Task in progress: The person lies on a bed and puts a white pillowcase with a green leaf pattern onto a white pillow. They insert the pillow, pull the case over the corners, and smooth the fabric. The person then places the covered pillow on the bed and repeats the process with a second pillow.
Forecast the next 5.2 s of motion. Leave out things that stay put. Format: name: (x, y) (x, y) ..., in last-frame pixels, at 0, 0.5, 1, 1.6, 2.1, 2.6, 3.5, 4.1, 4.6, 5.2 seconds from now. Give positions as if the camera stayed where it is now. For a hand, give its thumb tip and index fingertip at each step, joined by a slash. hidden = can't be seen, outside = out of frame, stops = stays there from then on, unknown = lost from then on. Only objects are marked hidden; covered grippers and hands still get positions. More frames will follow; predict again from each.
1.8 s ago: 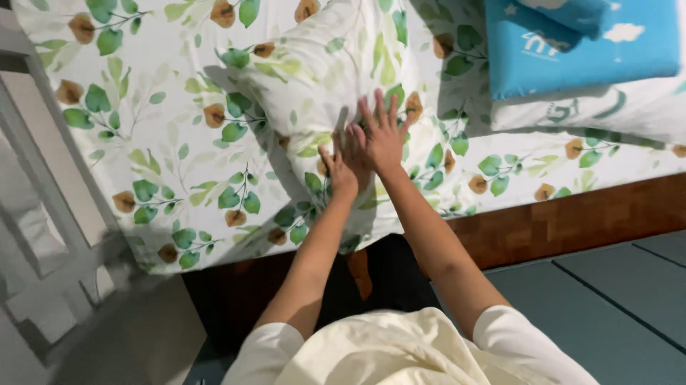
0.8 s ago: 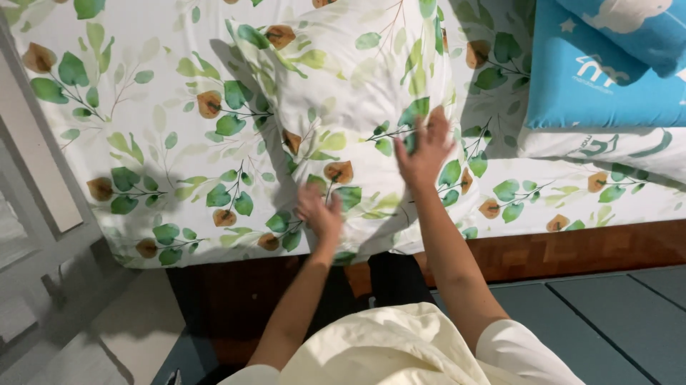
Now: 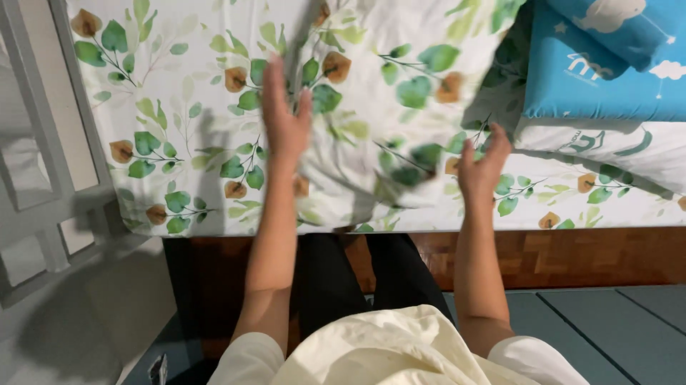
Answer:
pillow in leaf-print case: (391, 91) (383, 101) (391, 103) (392, 103) (398, 81) (396, 86) (326, 168) (216, 242) (197, 232) (168, 218)
left hand: (310, 92)/(281, 59) (332, 181)/(329, 163) (289, 135)/(278, 152) (307, 181)/(295, 185) (307, 128)/(300, 106) (311, 135)/(280, 134) (198, 189)/(187, 163) (112, 293)/(46, 281) (227, 269)/(188, 258) (152, 307)/(135, 288)
right hand: (467, 142)/(491, 123) (387, 172)/(401, 149) (418, 173)/(439, 165) (424, 207)/(423, 210) (454, 151)/(456, 134) (431, 160)/(456, 147) (442, 188)/(441, 177) (324, 183)/(328, 178) (293, 170)/(303, 173) (202, 150)/(212, 161)

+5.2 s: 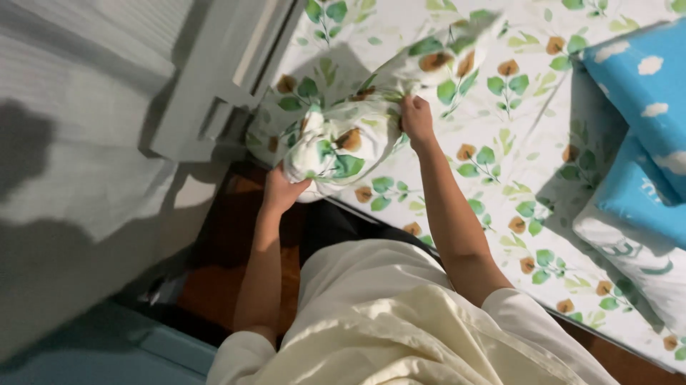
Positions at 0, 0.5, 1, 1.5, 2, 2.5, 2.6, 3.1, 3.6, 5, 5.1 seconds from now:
pillow in leaf-print case: (364, 123) (304, 67) (307, 56) (303, 61) (300, 28) stops
white pillow with teal feather print: (643, 265) (643, 265) (643, 265) (643, 265) (643, 265) (643, 265) (643, 265) (643, 265) (643, 265) (669, 195) (665, 196)
left hand: (313, 179)/(300, 161) (250, 118)/(245, 114) (229, 88)/(228, 107) (253, 121)/(253, 130) (355, 148)/(351, 145) (477, 192)/(476, 191) (490, 207)/(489, 206) (509, 225)/(507, 228) (544, 223)/(542, 224) (651, 225)/(661, 203) (642, 231)/(651, 203)
right hand: (405, 94)/(399, 106) (282, 41)/(278, 38) (305, 112)/(331, 100) (318, 118)/(338, 101) (397, 155)/(413, 143) (501, 219)/(507, 215) (513, 235)/(517, 231) (505, 263)/(507, 258) (554, 267)/(550, 265) (672, 225)/(683, 227) (683, 218)/outside

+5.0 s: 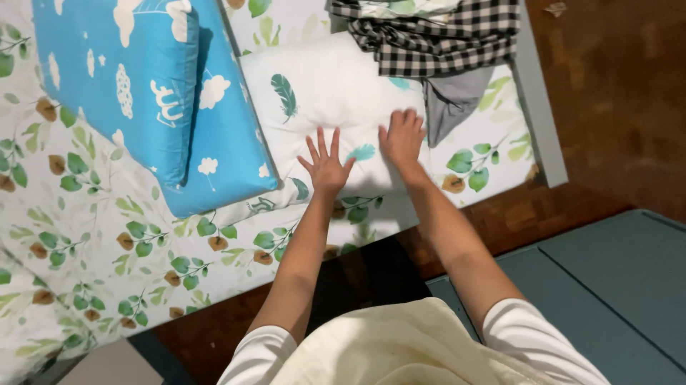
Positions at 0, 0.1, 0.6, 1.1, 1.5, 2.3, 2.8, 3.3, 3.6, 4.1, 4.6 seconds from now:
white pillow with teal feather print: (327, 123) (325, 126) (321, 139) (312, 193) outside outside stops
leaf-print pillowcase: (407, 9) (407, 9) (406, 21) (383, 101) (315, 261) (209, 352) (194, 380) (161, 365) (162, 368) (270, 274) (251, 333)
gray folded cloth: hidden hidden (388, 4) (370, 49) (291, 225) outside stops
left hand: (353, 160)/(336, 131) (356, 171)/(336, 135) (337, 166)/(338, 164) (321, 188)/(319, 182) (230, 269)/(228, 270) (244, 284)/(199, 266) (181, 355)/(185, 349) (115, 374)/(110, 364) (202, 331)/(121, 332) (176, 278)/(176, 271) (259, 288)/(212, 274)
right hand: (379, 128)/(392, 117) (381, 109)/(394, 94) (389, 61)/(395, 33) (383, 126)/(373, 116) (358, 254)/(334, 217) outside (201, 367)/(167, 337) (245, 306)/(217, 305) (191, 359)/(172, 362) (334, 272)/(369, 256) (250, 335)/(221, 333)

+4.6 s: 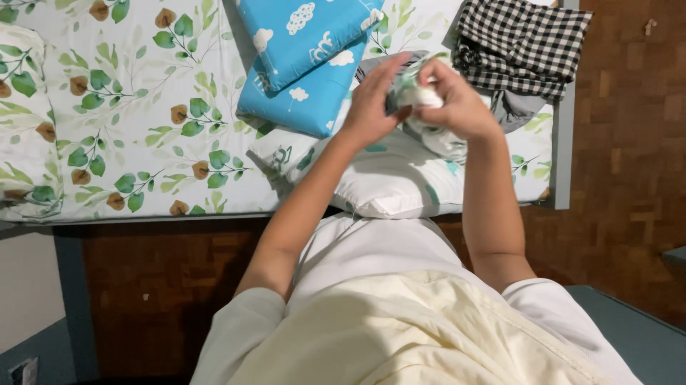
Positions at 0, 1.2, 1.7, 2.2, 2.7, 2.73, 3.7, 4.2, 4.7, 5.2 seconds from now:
leaf-print pillowcase: (427, 107) (349, 81) (382, 114) (380, 100) (379, 126) (379, 121) (347, 119) (346, 124) (343, 121) (335, 116)
left hand: (407, 109)/(403, 65) (229, 75)/(218, 61) (362, 115)/(368, 93) (311, 109)/(322, 68) (321, 139)/(316, 143) (319, 132)/(321, 132) (316, 97)/(317, 89) (329, 101)/(330, 95) (341, 106)/(337, 89) (282, 86)/(272, 81)
right hand: (427, 108)/(430, 78) (465, 75)/(461, 65) (394, 110)/(399, 66) (460, 65)/(468, 48) (457, 99)/(457, 61) (454, 101)/(458, 59) (399, 99)/(404, 86) outside (352, 119)/(361, 78) (390, 97)/(389, 109)

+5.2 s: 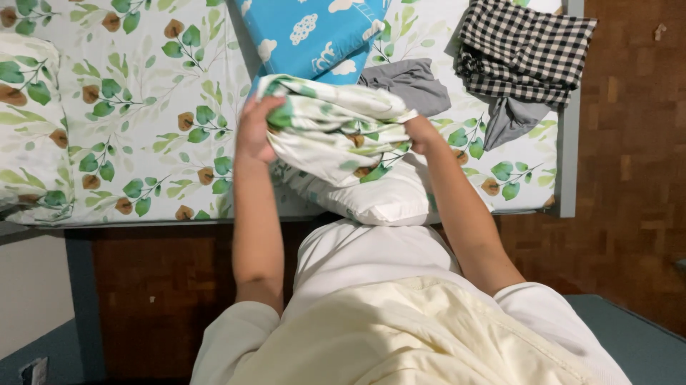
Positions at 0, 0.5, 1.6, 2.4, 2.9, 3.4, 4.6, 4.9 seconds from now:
leaf-print pillowcase: (338, 126) (367, 124) (377, 107) (371, 98) (382, 105) (392, 103) (404, 90) (403, 102)
left hand: (284, 98)/(274, 93) (353, 114)/(346, 81) (345, 103)/(329, 74) (350, 101)/(358, 69) (345, 129)/(342, 121) (332, 110)/(344, 94) (339, 109)/(341, 94) (359, 156)/(347, 145)
right hand: (393, 106)/(392, 118) (377, 104)/(378, 92) (408, 89)/(408, 90) (376, 97)/(421, 57) (444, 51)/(444, 64) (462, 63)/(467, 51) (466, 38)/(466, 29) (471, 48)/(477, 41)

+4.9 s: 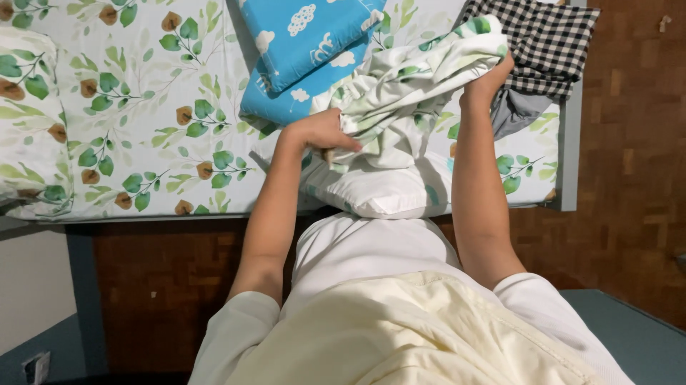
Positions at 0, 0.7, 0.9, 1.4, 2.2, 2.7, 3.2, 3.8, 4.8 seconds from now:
white pillow with teal feather print: (375, 188) (375, 188) (375, 188) (375, 188) (375, 188) (375, 188) (375, 188) (375, 188) (394, 167)
leaf-print pillowcase: (402, 94) (367, 110) (362, 103) (363, 122) (363, 100) (371, 100) (360, 97) (290, 110) (308, 92)
left hand: (357, 150)/(346, 139) (318, 101)/(308, 89) (295, 93)/(277, 77) (345, 110)/(349, 103) (331, 100)/(333, 76) (365, 142)/(346, 106) (337, 102)/(330, 75) (243, 98)/(222, 93) (243, 93)/(233, 72)
right hand: (471, 39)/(477, 32) (413, 129)/(422, 109) (429, 109)/(434, 101) (386, 145)/(383, 73) (398, 98)/(405, 56) (405, 79)/(417, 84) (403, 84)/(398, 72) (339, 179)/(345, 146) (479, 186)/(466, 184)

